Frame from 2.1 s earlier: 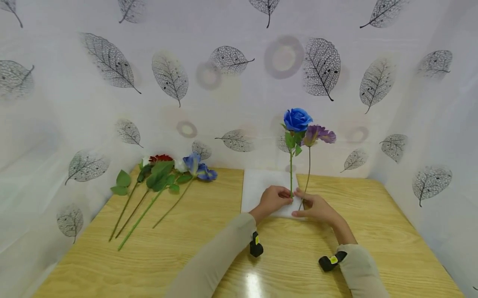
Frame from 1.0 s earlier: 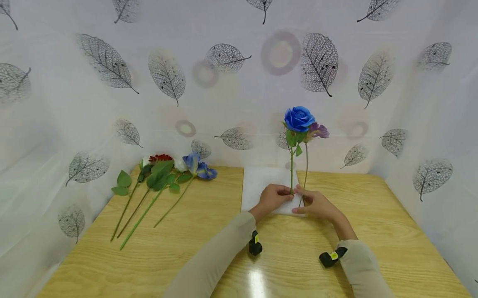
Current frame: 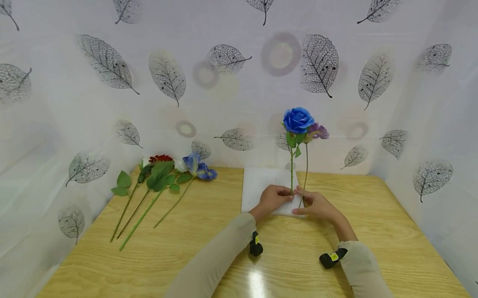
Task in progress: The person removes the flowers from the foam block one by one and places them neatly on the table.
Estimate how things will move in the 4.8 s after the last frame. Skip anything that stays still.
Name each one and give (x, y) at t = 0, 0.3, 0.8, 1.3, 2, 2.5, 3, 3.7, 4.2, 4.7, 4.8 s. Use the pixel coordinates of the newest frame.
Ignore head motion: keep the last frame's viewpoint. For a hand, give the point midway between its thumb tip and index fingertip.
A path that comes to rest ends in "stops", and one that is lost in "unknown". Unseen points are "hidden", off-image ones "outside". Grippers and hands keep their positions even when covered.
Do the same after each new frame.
blue rose: (292, 145) (292, 145) (292, 145) (287, 145) (276, 146) (273, 145) (271, 142) (257, 133) (241, 135) (227, 140) (224, 142)
left hand: (295, 196) (295, 196) (295, 195) (294, 193) (293, 192) (292, 192) (284, 189) (260, 184) (235, 188) (213, 192) (209, 193)

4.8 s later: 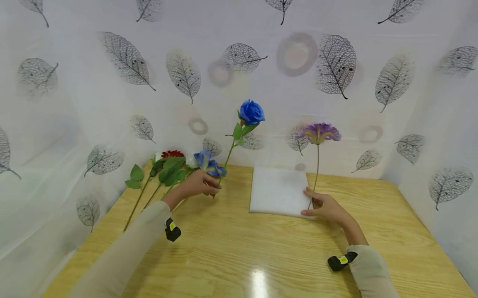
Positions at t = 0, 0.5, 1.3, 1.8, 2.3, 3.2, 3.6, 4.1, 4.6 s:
blue rose: (235, 140) (225, 148) (216, 161) (218, 167) (216, 170) (213, 176) (209, 177) stops
left hand: (219, 190) (203, 197) (189, 209) (188, 213) (187, 215) (179, 219) (177, 219) (176, 219) (183, 215)

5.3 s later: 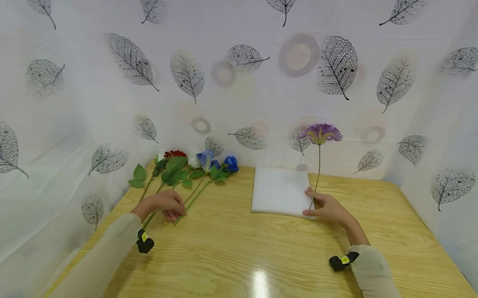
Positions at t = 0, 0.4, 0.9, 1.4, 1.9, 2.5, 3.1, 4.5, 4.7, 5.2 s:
left hand: (184, 214) (183, 215) (183, 215) (183, 214) (193, 202) (236, 194) (281, 194) (312, 204) stops

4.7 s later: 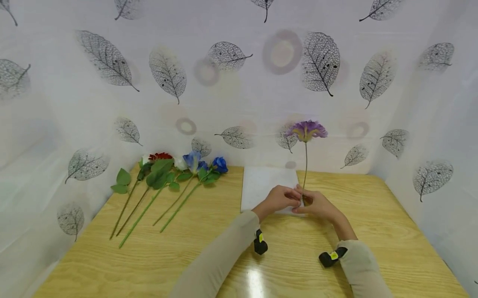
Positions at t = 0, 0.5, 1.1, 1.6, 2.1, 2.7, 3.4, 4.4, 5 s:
purple flower: (306, 151) (306, 151) (306, 151) (306, 151) (302, 150) (302, 149) (306, 149) (304, 145) (300, 135)
left hand: (301, 201) (301, 202) (301, 202) (301, 202) (301, 202) (302, 201) (302, 201) (303, 197) (293, 188)

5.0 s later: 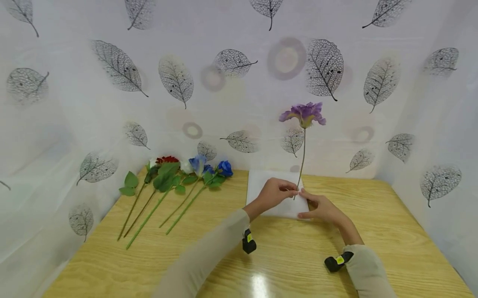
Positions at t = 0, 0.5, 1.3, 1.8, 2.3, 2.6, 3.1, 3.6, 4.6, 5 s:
purple flower: (305, 139) (276, 127) (245, 133) (230, 144) (225, 158) (224, 163) (225, 171) (226, 178) (226, 180) (222, 180)
left hand: (298, 191) (275, 180) (236, 185) (214, 193) (201, 205) (198, 208) (195, 214) (197, 216) (196, 217) (193, 216)

